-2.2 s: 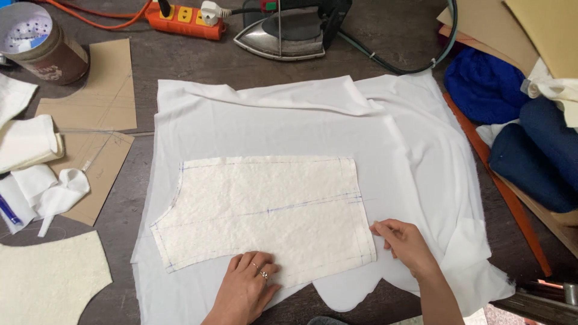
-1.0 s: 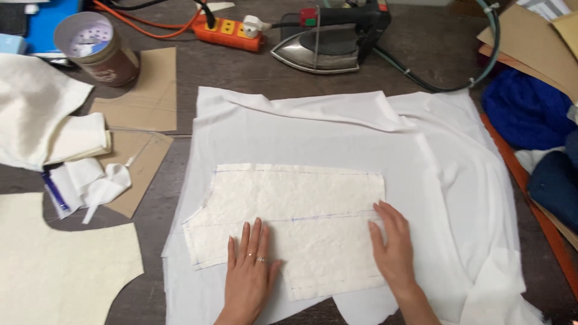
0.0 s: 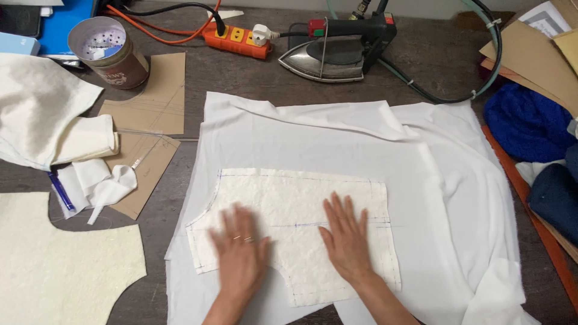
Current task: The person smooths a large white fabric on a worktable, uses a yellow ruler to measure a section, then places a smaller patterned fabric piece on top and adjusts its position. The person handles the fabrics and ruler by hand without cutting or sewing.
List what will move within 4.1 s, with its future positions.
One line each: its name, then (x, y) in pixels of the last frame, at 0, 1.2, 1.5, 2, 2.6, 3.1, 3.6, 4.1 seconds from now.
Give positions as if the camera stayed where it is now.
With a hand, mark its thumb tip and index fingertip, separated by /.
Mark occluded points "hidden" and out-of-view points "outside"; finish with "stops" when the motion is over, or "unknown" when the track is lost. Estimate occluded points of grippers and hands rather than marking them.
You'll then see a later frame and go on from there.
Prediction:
left hand: (269, 238)/(243, 209) (272, 200)/(258, 166) (292, 211)/(283, 177) (299, 221)/(290, 187) (334, 280)/(332, 239) (334, 277)/(331, 236) (304, 236)/(296, 201) (307, 224)/(296, 191)
right hand: (321, 228)/(326, 199) (366, 198)/(371, 176) (387, 189)/(390, 176) (356, 214)/(364, 189) (337, 251)/(347, 221) (370, 241)/(389, 216) (317, 234)/(327, 204) (336, 215)/(343, 188)

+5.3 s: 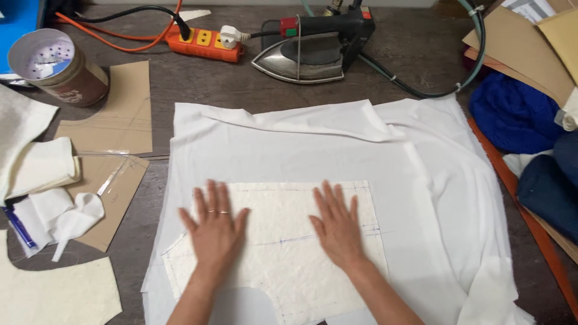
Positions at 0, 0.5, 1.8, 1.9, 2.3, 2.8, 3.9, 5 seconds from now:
left hand: (249, 208)/(224, 180) (307, 262)/(294, 227) (227, 281)/(204, 247) (212, 275)/(190, 248) (154, 243)/(162, 246) (158, 237)/(160, 242) (185, 227)/(179, 229) (188, 230)/(182, 229)
right hand: (310, 217)/(315, 188) (314, 251)/(320, 219) (430, 249)/(428, 236) (423, 245)/(419, 238) (392, 218)/(385, 220) (381, 211)/(381, 211) (369, 212)/(373, 210) (370, 213)/(376, 212)

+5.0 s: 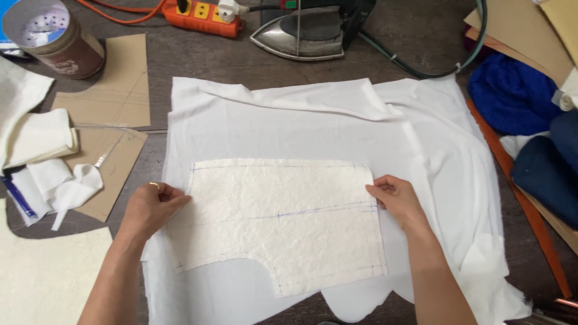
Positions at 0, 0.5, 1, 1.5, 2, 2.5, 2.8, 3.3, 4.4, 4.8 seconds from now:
left hand: (186, 203)/(179, 202) (185, 202)/(179, 201) (188, 201)/(181, 200) (185, 204)/(174, 193) (215, 269)/(189, 236) (214, 271)/(189, 240) (214, 271)/(190, 240) (227, 281)/(212, 250) (227, 278)/(213, 250) (188, 244)/(178, 223)

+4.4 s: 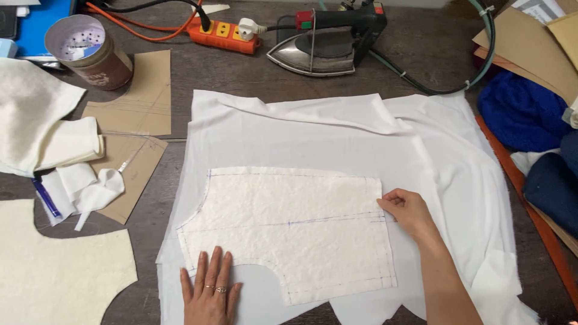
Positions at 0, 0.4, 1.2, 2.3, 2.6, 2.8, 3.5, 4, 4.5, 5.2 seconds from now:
left hand: (240, 283)/(228, 255) (204, 248)/(195, 228) (208, 206)/(201, 204) (205, 205)/(196, 199) (263, 217)/(260, 186) (272, 215)/(260, 180) (284, 214)/(274, 179) (276, 211)/(263, 175) (267, 218)/(256, 183) (373, 181)/(385, 157)
right hand: (378, 201)/(382, 206) (379, 201)/(382, 207) (380, 207)/(384, 205) (381, 205)/(386, 201) (321, 210)/(325, 187) (358, 188)/(372, 171) (339, 197)/(342, 173) (318, 209)/(328, 180) (357, 223)/(363, 196) (386, 298)/(424, 289)

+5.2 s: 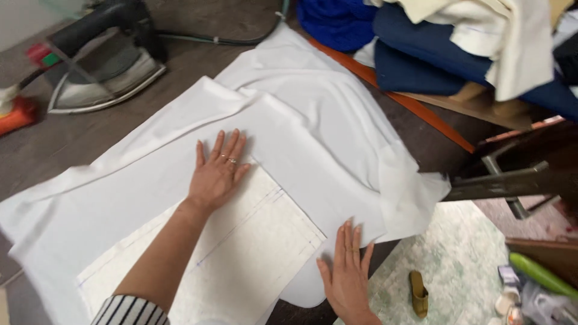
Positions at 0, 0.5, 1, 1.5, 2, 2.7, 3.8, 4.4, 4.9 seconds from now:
left hand: (247, 167)/(244, 137) (252, 165)/(250, 135) (230, 175)/(224, 143) outside (152, 317)/(108, 306) (244, 290)/(204, 269) (157, 285)/(107, 278) outside outside
right hand: (320, 259)/(343, 227) (314, 268)/(334, 237) (326, 246)/(337, 215) (297, 206)/(294, 178) (239, 225)/(226, 196) (233, 257)/(219, 228) (240, 213)/(229, 184) (249, 222)/(239, 193) (186, 311)/(172, 292)

